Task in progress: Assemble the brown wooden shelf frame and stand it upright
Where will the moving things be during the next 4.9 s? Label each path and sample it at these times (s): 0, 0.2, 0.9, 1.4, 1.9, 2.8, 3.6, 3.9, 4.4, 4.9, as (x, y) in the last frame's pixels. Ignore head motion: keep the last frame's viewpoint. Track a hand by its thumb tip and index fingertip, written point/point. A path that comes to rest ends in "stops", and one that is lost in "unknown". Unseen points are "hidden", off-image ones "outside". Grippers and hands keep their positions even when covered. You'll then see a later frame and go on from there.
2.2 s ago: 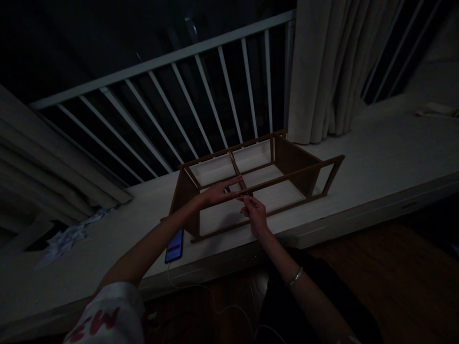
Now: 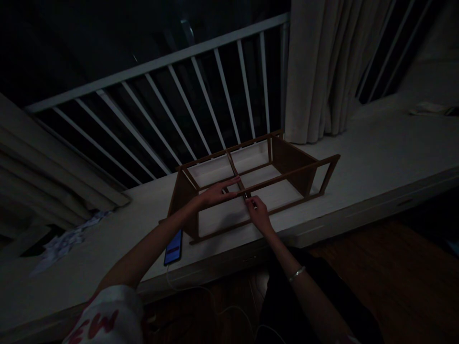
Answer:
small metal hex key: (247, 199) (248, 198) (249, 197) (250, 196) (251, 195) (249, 191) (247, 190) (244, 191) (239, 195) (239, 196)
right hand: (248, 200)/(246, 204) (250, 199)/(250, 201) (251, 197)/(258, 196) (251, 197)/(258, 195) (251, 197)/(252, 198) (249, 195)/(246, 191) (250, 192)/(245, 193) (246, 193)/(246, 194) stops

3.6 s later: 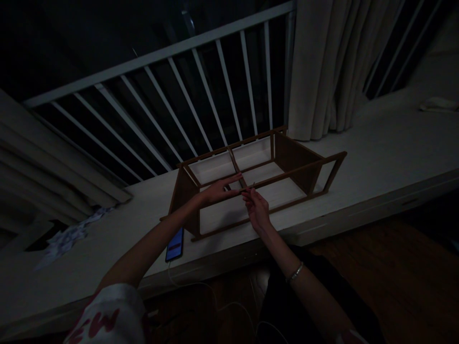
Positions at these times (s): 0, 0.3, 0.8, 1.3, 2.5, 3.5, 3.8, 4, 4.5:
small metal hex key: (250, 188) (247, 189) (241, 192) (242, 194) (244, 197) (251, 193) stops
right hand: (253, 190)/(248, 190) (249, 191)/(250, 192) (246, 194)/(250, 194) (248, 194)/(251, 193) (248, 195)/(241, 200) (250, 196)/(254, 198) (251, 196)/(258, 195) (251, 196)/(255, 198) (251, 196)/(251, 202)

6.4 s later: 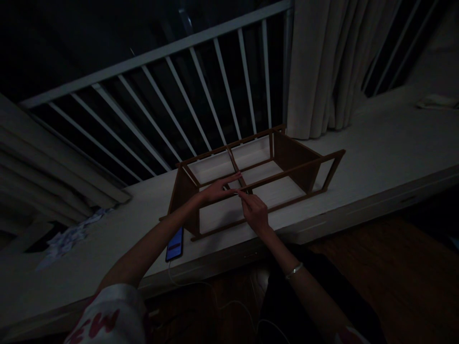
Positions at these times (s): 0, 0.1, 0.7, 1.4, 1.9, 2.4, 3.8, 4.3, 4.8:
small metal hex key: (239, 191) (238, 192) (241, 198) (243, 198) (243, 199) (245, 199) (254, 193) (253, 189) (250, 187)
right hand: (244, 201)/(237, 191) (242, 201)/(237, 193) (239, 202)/(239, 198) (244, 200)/(243, 198) (245, 199)/(248, 196) (246, 200)/(248, 199) (254, 195)/(256, 193) (252, 192)/(255, 191) (250, 193)/(249, 190)

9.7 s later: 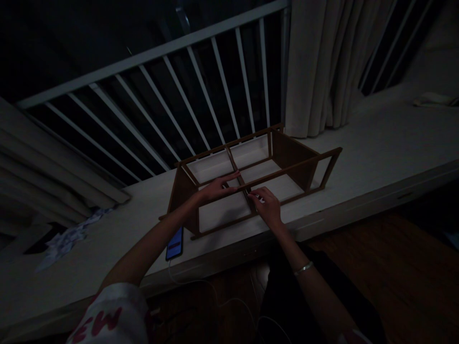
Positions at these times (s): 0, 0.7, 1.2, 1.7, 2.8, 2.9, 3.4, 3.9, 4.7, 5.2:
small metal hex key: (251, 194) (249, 195) (248, 195) (245, 196) (241, 195) (240, 197) (242, 192) (243, 191) (246, 188) (250, 187)
right hand: (251, 196)/(250, 195) (249, 196)/(249, 196) (249, 196)/(248, 195) (249, 195)/(249, 192) (247, 197)/(243, 192) (247, 197)/(243, 192) (247, 198)/(243, 192) (247, 196)/(244, 194) (248, 194)/(245, 192) (251, 192)/(255, 186)

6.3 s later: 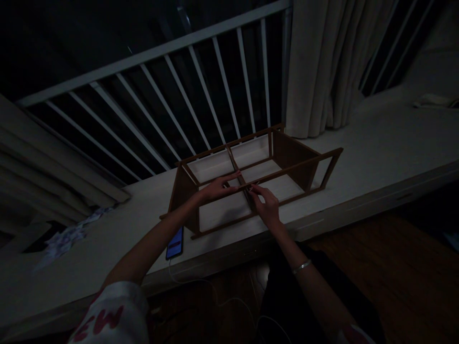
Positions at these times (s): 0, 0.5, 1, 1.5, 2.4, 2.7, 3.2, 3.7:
small metal hex key: (252, 186) (252, 188) (253, 191) (254, 193) (249, 193) (246, 194) (243, 195) (242, 196)

